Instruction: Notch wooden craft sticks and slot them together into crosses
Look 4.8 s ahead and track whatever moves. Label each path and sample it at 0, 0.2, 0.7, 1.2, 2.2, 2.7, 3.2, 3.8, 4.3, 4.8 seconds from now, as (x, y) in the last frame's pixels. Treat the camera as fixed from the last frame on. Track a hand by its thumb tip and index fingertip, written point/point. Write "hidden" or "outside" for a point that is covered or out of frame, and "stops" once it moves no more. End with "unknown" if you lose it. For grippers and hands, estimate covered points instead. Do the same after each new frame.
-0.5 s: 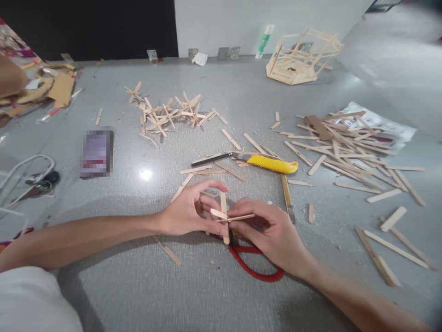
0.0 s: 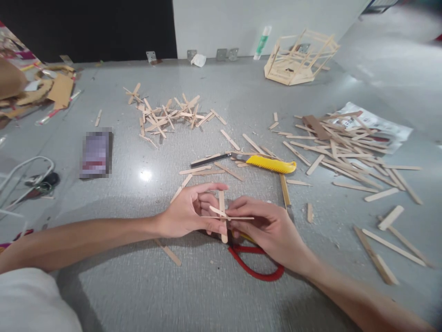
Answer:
two-stick wooden cross: (223, 217) (224, 216) (223, 218) (222, 219) (225, 229) (222, 231) (223, 227) (214, 197) (180, 149) (178, 148)
notched craft stick: (235, 218) (236, 218) (235, 221) (237, 219) (237, 227) (234, 228) (232, 222) (262, 165) (302, 144) hidden
left hand: (231, 235)/(230, 191) (228, 235)/(230, 190) (229, 234)/(227, 195) (231, 237)/(232, 191) (235, 275)/(235, 184) (236, 280)/(239, 192) (236, 261)/(240, 210) (219, 213)/(225, 194) (181, 155)/(183, 133) (197, 174)/(201, 179)
right hand: (228, 222)/(225, 224) (228, 220)/(227, 220) (227, 223)/(229, 227) (230, 219)/(223, 227) (239, 228)/(226, 232) (235, 229)/(226, 241) (239, 220)/(230, 229) (271, 180)/(264, 172) (308, 159)/(301, 148) (303, 165)/(287, 166)

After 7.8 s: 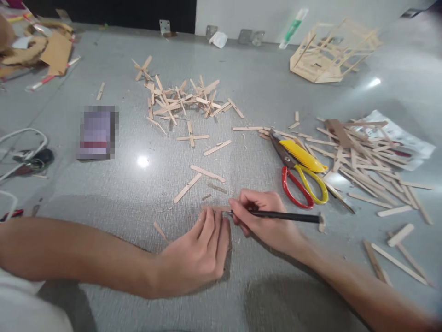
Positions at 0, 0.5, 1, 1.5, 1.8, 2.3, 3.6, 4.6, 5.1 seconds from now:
black pen: (280, 216) (271, 214) (269, 214) (267, 215) (267, 213) (267, 212) (268, 214) (276, 217) (284, 221)
left hand: (219, 242)/(226, 220) (225, 257)/(221, 232) (231, 262)/(223, 219) (232, 263)/(224, 220) (232, 263)/(224, 219) (231, 264)/(225, 219) (232, 264)/(225, 218) (231, 260)/(222, 220) (213, 149)/(208, 153)

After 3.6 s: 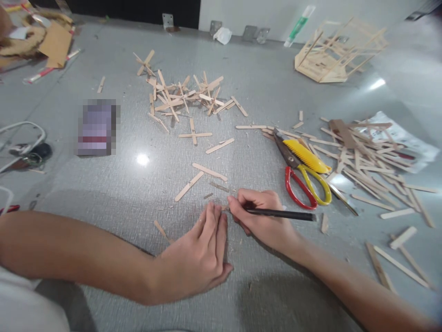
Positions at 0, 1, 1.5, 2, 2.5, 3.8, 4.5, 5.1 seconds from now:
notched craft stick: (220, 146) (220, 146) (220, 146) (215, 154) (233, 165) hidden hidden (199, 176)
left hand: (234, 265)/(227, 218) (233, 260)/(224, 220) (216, 147)/(211, 151) (208, 142)/(212, 144) (220, 152)/(217, 160) (222, 184)/(223, 181) (202, 189)/(204, 195) (217, 243)/(223, 223)

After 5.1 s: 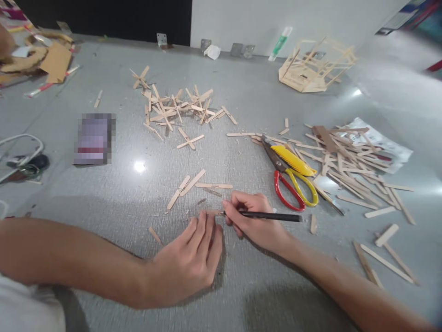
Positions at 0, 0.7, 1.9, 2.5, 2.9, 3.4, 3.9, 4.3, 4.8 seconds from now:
three-stick wooden cross: hidden hidden hidden hidden (160, 117) (191, 112) (209, 134) (214, 142) (217, 153)
left hand: (211, 248)/(217, 227) (212, 245)/(219, 224) (201, 203)/(211, 195) (167, 125)/(174, 121) (159, 118)/(164, 117) (185, 111)/(190, 110) (212, 137)/(206, 138) (223, 136)/(214, 159) (227, 150)/(211, 162)

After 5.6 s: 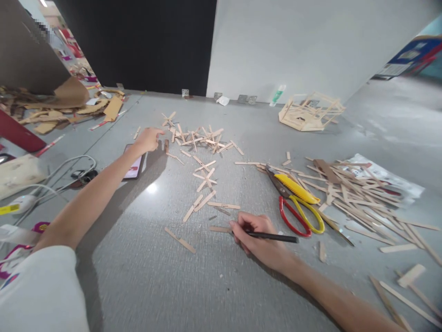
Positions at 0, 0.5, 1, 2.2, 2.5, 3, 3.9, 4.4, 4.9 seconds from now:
three-stick wooden cross: hidden hidden hidden hidden hidden hidden (206, 135) (211, 121) (233, 142)
left hand: (168, 139)/(165, 135) (169, 150)/(169, 147) (172, 148)/(173, 144) (175, 147)/(177, 141) (170, 146)/(176, 144) (184, 148)/(184, 145) (210, 136)/(209, 128) (207, 121)/(206, 125) (223, 140)/(224, 141)

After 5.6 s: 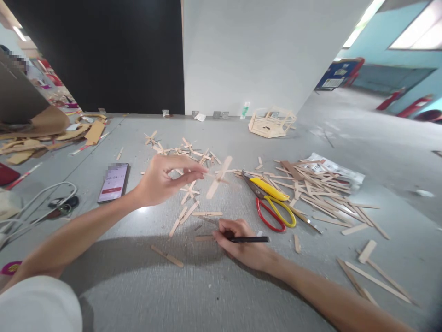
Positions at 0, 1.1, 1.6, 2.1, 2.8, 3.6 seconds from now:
black pen: (245, 240) (246, 240) (246, 241) (246, 241) (245, 241) (273, 232)
three-stick wooden cross: (219, 177) (213, 173) (178, 152) (174, 159) hidden hidden
three-stick wooden cross: hidden hidden hidden hidden (209, 151) (234, 201)
left hand: (202, 176)/(209, 175) (202, 175)/(205, 178) (177, 150)/(177, 155) (171, 156)/(172, 156) (203, 149)/(200, 156) (218, 209)/(218, 214)
right hand: (214, 233)/(230, 241) (214, 234)/(229, 242) (214, 234)/(231, 243) (215, 233)/(230, 244) (215, 234)/(231, 243) (229, 209)/(230, 221)

